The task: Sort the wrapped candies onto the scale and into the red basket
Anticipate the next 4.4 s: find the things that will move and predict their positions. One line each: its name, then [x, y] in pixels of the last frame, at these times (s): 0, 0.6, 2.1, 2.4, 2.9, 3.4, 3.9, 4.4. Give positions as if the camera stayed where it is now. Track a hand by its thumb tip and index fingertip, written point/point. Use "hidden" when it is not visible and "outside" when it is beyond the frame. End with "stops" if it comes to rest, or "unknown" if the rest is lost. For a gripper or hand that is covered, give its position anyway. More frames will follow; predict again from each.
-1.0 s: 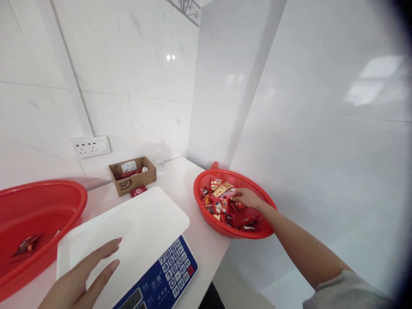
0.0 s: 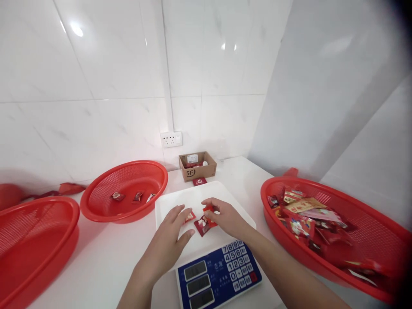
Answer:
small shiny red and gold candy: [189, 217] [189, 216] [184, 222] [188, 231] [198, 232] [202, 235] [200, 236] [196, 237]
small orange-red candy: [209, 209] [217, 201] [210, 214] stops
left hand: [190, 229]/[192, 210] [189, 232]/[196, 225] [184, 225]/[185, 226] [183, 233]/[188, 234] [200, 237]/[193, 232] [202, 237]/[201, 247] [199, 236]/[200, 228] [196, 227]/[194, 215]
right hand: [206, 212]/[201, 204] [220, 204]/[211, 194] [208, 239]/[197, 222] [202, 236]/[194, 223] [204, 229]/[206, 245] [204, 236]/[211, 252] [207, 237]/[203, 236] [214, 227]/[207, 227]

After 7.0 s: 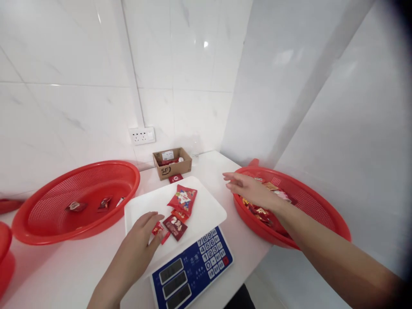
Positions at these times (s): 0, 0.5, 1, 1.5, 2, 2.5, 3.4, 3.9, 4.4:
dark red packet with white lettering: [174, 227] [174, 227] [174, 227] [174, 227] [174, 227] [174, 227] [174, 227] [181, 234] [179, 238]
left hand: [160, 227]/[164, 218] [176, 245]/[179, 224] [173, 243]/[178, 224] [172, 242]/[178, 224] [171, 241]/[178, 225] [171, 241]/[177, 225] [177, 243]/[179, 225] [183, 240]/[182, 224] [162, 223]/[160, 206]
right hand: [227, 181]/[221, 172] [259, 213]/[249, 202] [259, 222]/[249, 208] [260, 223]/[256, 216] [259, 220]/[260, 219] [252, 206]/[255, 206] [254, 185]/[264, 192] [264, 183]/[263, 187] [182, 209]/[174, 197]

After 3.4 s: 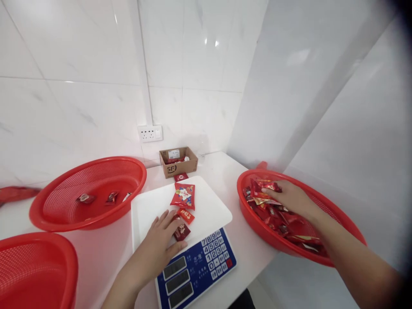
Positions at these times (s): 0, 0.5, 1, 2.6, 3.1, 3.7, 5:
red packet with pale lettering: hidden hidden [181, 202] [168, 220] [164, 210] [164, 210] [166, 222]
long dark red and gold packet: hidden hidden hidden hidden [203, 204] [200, 204] [188, 199]
left hand: [182, 241]/[185, 222] [188, 238]/[187, 222] [168, 219]/[167, 203] [172, 224]/[173, 209] [173, 237]/[179, 217] [191, 241]/[188, 216] [170, 224]/[174, 220]
right hand: [263, 188]/[273, 196] [274, 186]/[273, 190] [189, 207]/[181, 195] unknown

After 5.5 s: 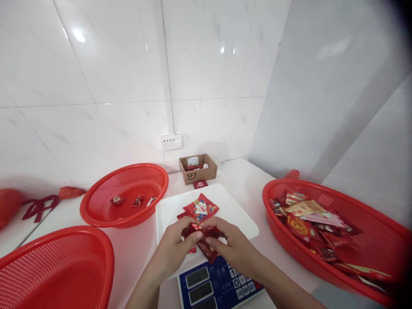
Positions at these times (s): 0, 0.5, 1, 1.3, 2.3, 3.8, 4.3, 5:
long dark red and gold packet: [203, 231] [191, 226] [190, 227] [195, 232] [227, 226] [254, 227] [249, 227] [242, 227]
red plastic basket: [57, 274] [57, 274] [57, 274] [57, 274] [57, 274] hidden [123, 197] [125, 198]
left hand: [200, 229]/[202, 230] [190, 219]/[187, 225] [190, 220]/[188, 226] [194, 225]/[193, 230] [192, 246]/[198, 241] unknown
right hand: [208, 238]/[201, 227] [209, 250]/[200, 241] [209, 247]/[200, 242] [205, 242]/[203, 238] [237, 231]/[234, 235] [261, 236]/[255, 232] unknown

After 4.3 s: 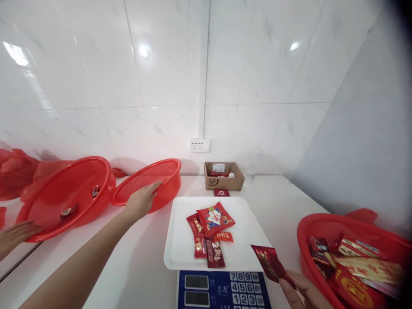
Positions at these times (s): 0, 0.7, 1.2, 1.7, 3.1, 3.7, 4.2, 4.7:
dark red packet with white lettering: [215, 252] [215, 252] [215, 252] [215, 252] [215, 252] [212, 257] [181, 231] [143, 198]
large red cartoon packet: [215, 218] [215, 218] [215, 218] [215, 218] [181, 172] [169, 191] stops
long dark red and gold packet: [266, 256] [256, 252] [256, 255] [254, 253] [259, 255] [257, 256] [256, 255] [262, 259]
left hand: [154, 192]/[161, 185] [196, 233]/[201, 217] [197, 235]/[207, 232] [184, 201]/[186, 194] [188, 184]/[192, 180] [218, 263]/[222, 253] [178, 185]/[190, 183] [211, 232]/[227, 234]

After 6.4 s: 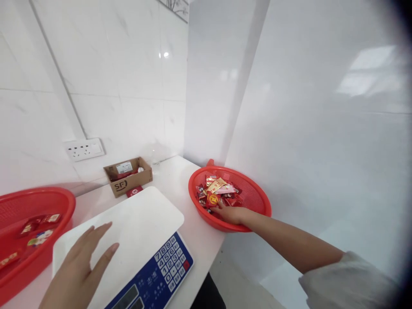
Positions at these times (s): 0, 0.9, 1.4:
dark red packet with white picture: hidden [145, 230] [120, 258]
left hand: [109, 244]/[108, 225] [116, 252]/[127, 247] [113, 252]/[118, 272]
right hand: [221, 220]/[210, 209] [142, 244]/[146, 239] [112, 257]/[124, 279]

